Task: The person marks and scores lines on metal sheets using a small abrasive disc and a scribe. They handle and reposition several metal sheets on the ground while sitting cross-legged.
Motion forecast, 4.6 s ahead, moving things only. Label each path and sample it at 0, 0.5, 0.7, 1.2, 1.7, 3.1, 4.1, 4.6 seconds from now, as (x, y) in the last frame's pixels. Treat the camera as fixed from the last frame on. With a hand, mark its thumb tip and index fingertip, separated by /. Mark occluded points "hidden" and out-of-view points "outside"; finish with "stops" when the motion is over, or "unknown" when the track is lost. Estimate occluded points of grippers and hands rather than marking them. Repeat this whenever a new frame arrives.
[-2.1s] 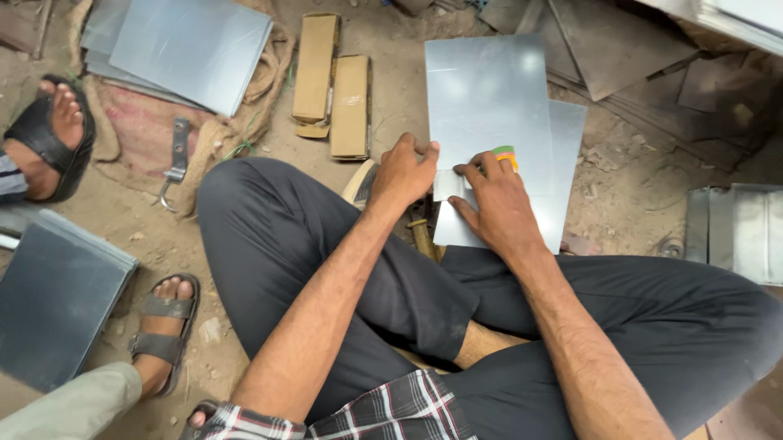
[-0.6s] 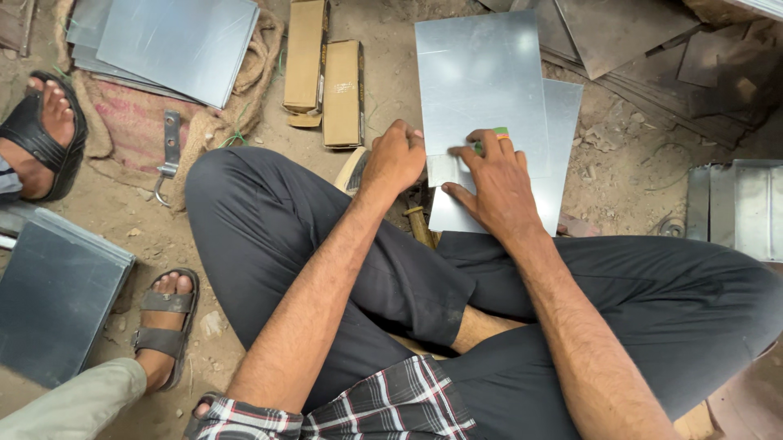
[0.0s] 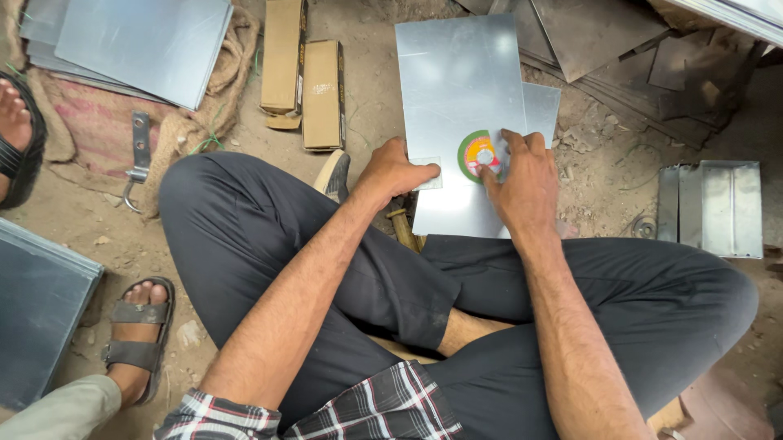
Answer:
green and orange abrasive disc: (483, 156) (491, 157) (467, 182) (454, 175) (450, 157) (453, 162) (479, 178) (491, 176)
small square metal template: (426, 174) (429, 172) (433, 178) (429, 176) (429, 175) (429, 173) (409, 157) (414, 163)
scored rectangular metal sheet: (460, 103) (458, 98) (458, 107) (450, 103) (450, 103) (450, 103) (493, 137) (503, 140)
left hand: (432, 169)/(417, 161) (428, 171)/(421, 160) (430, 172)/(423, 161) (425, 172)/(418, 166) (427, 176)/(419, 174) (424, 167)/(415, 155) (403, 160)/(396, 131) (406, 168)/(400, 153)
right hand: (483, 174)/(507, 135) (479, 164)/(498, 152) (454, 179)/(467, 185) (443, 175)/(457, 172) (439, 157)/(454, 160) (442, 166)/(451, 161) (464, 178)/(484, 185) (477, 175)/(495, 188)

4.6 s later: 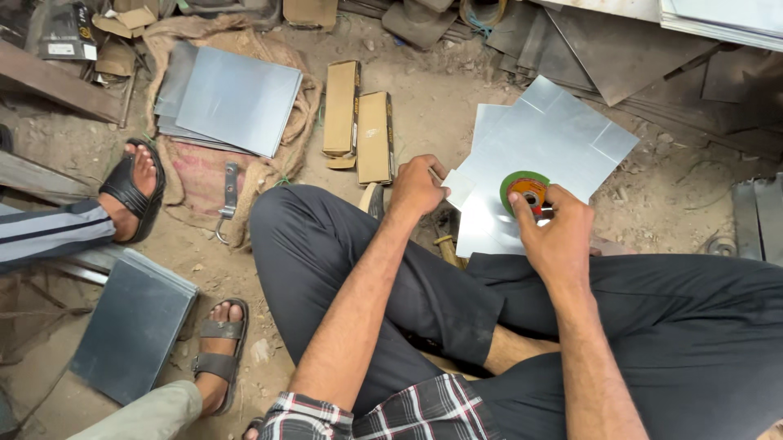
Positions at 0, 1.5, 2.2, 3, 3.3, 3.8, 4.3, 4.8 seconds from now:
green and orange abrasive disc: (526, 196) (525, 196) (527, 196) (496, 174) (469, 166) (455, 161) (461, 167) (445, 154)
left hand: (448, 191)/(442, 178) (450, 190)/(449, 179) (450, 190)/(449, 181) (459, 185)/(446, 182) (457, 185)/(445, 183) (456, 184)/(448, 181) (447, 182)/(442, 183) (459, 178)/(446, 184)
right hand: (512, 195)/(531, 207) (511, 198)/(531, 215) (512, 194)/(532, 210) (496, 184)/(503, 182) (472, 177)/(478, 172) (456, 169)/(466, 169) (463, 179)/(472, 179) (447, 166)/(454, 163)

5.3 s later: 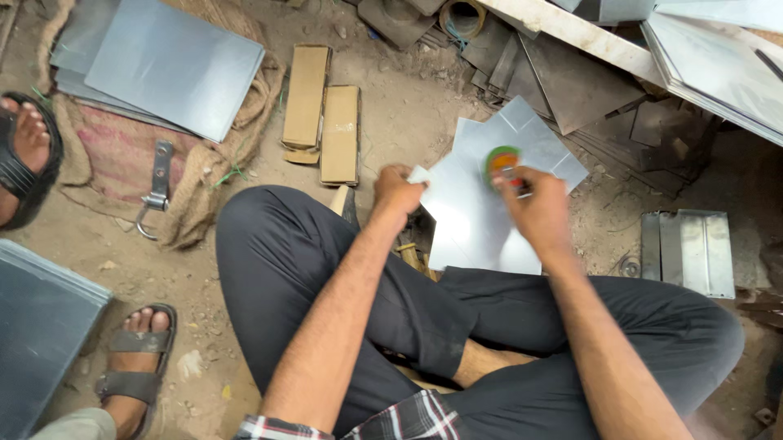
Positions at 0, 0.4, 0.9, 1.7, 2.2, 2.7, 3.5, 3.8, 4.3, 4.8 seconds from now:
green and orange abrasive disc: (504, 167) (567, 173) (581, 190) (577, 174) (569, 182) (580, 181) (577, 182) (577, 183) (586, 177) (583, 178)
small square metal template: (418, 177) (398, 166) (408, 168) (424, 184) (430, 179) (428, 168) (429, 189) (431, 200) (435, 201) (443, 193)
left hand: (428, 184)/(417, 178) (400, 166)/(398, 164) (407, 163)/(400, 160) (426, 179)/(408, 169) (432, 171)/(427, 165) (425, 166)/(420, 158) (424, 191)/(409, 173) (432, 188)/(432, 178) (432, 206)/(420, 188) (432, 195)/(424, 186)
right hand: (496, 186)/(505, 181) (562, 186)/(574, 180) (572, 197)/(582, 200) (568, 181)/(567, 182) (559, 186)/(568, 186) (572, 187)/(581, 189) (567, 188)/(578, 191) (567, 190)/(577, 191) (575, 180)/(575, 181) (573, 185)/(583, 184)

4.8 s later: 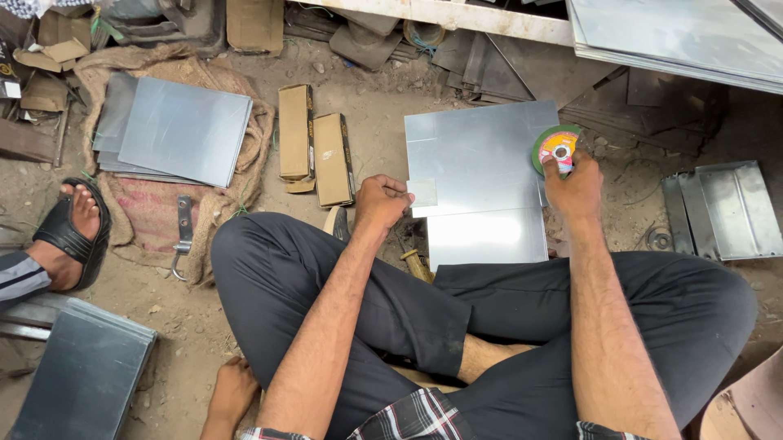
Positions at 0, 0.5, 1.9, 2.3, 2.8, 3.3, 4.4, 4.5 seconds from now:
left hand: (411, 197)/(403, 190) (414, 201)/(406, 197) (413, 203)/(407, 201) stops

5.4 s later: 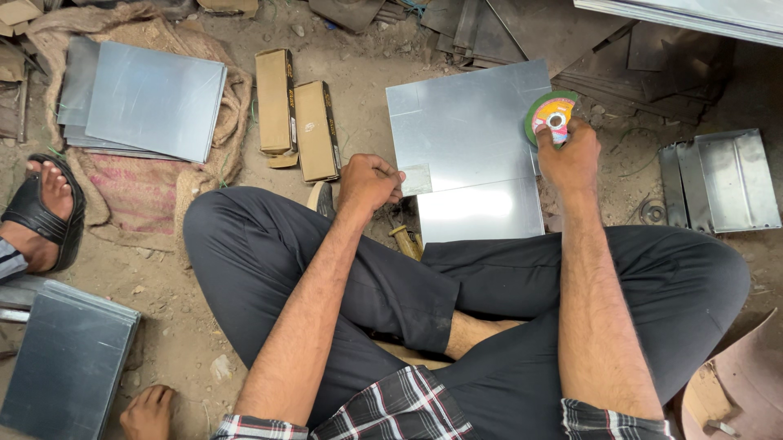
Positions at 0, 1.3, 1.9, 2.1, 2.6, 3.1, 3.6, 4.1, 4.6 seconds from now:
green and orange abrasive disc: (552, 119) (554, 121) (545, 114) (545, 113) (513, 132) (497, 148) (492, 149) (510, 148) (502, 142)
scored rectangular metal sheet: (472, 128) (489, 115) (473, 116) (472, 111) (476, 129) stops
left hand: (402, 174)/(396, 177) (429, 155)/(412, 157) (409, 139)/(406, 153) (405, 143)/(407, 153) (400, 148)/(391, 147) (392, 160)/(387, 151) (417, 142)/(401, 146) (429, 123)/(426, 130) outside
right hand: (541, 129)/(553, 124) (555, 134)/(560, 128) (538, 131)/(552, 128) (536, 127)/(555, 120) (506, 146)/(523, 140) (489, 162)/(510, 132) (484, 165)/(503, 142) (493, 155)/(505, 148) (500, 155)/(509, 147)

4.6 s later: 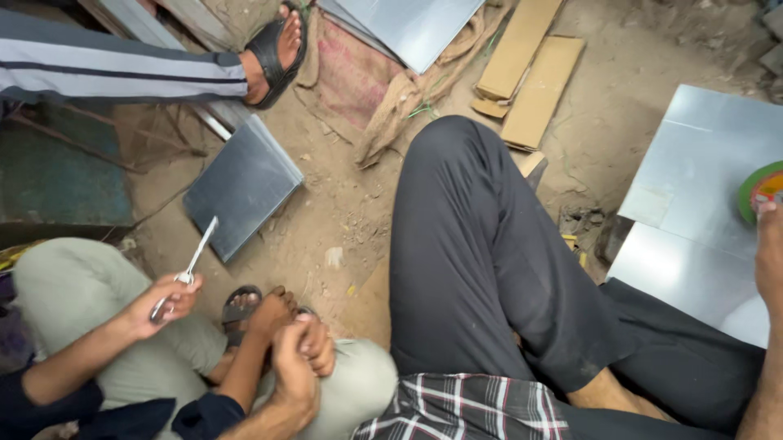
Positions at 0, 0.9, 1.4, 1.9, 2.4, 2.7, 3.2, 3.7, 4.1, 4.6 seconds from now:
green and orange abrasive disc: (763, 193) (746, 185) (732, 183) (719, 194) (697, 198) (697, 197) (693, 198) (720, 195) (721, 190) (693, 198)
small square metal template: (645, 205) (645, 205) (647, 181) (647, 179) (659, 186) (669, 187) (668, 188) (650, 188) (655, 181) (653, 176)
left hand: (301, 298)/(306, 326) (606, 121)/(599, 143) (631, 186)/(619, 171) (637, 188)/(618, 163) (633, 156)/(613, 160) (640, 148)/(617, 176) (642, 148)/(619, 176) (607, 161)/(602, 162) (629, 157)/(623, 173) (643, 186)/(634, 174)
right hand: (752, 206)/(767, 203) (732, 194)/(764, 198) (714, 196)/(733, 201) (702, 204)/(711, 209) (697, 210)/(698, 212) (695, 207)/(698, 211) (690, 211)/(694, 211) (714, 205)/(718, 206) (714, 200)/(717, 202) (684, 202)/(686, 216)

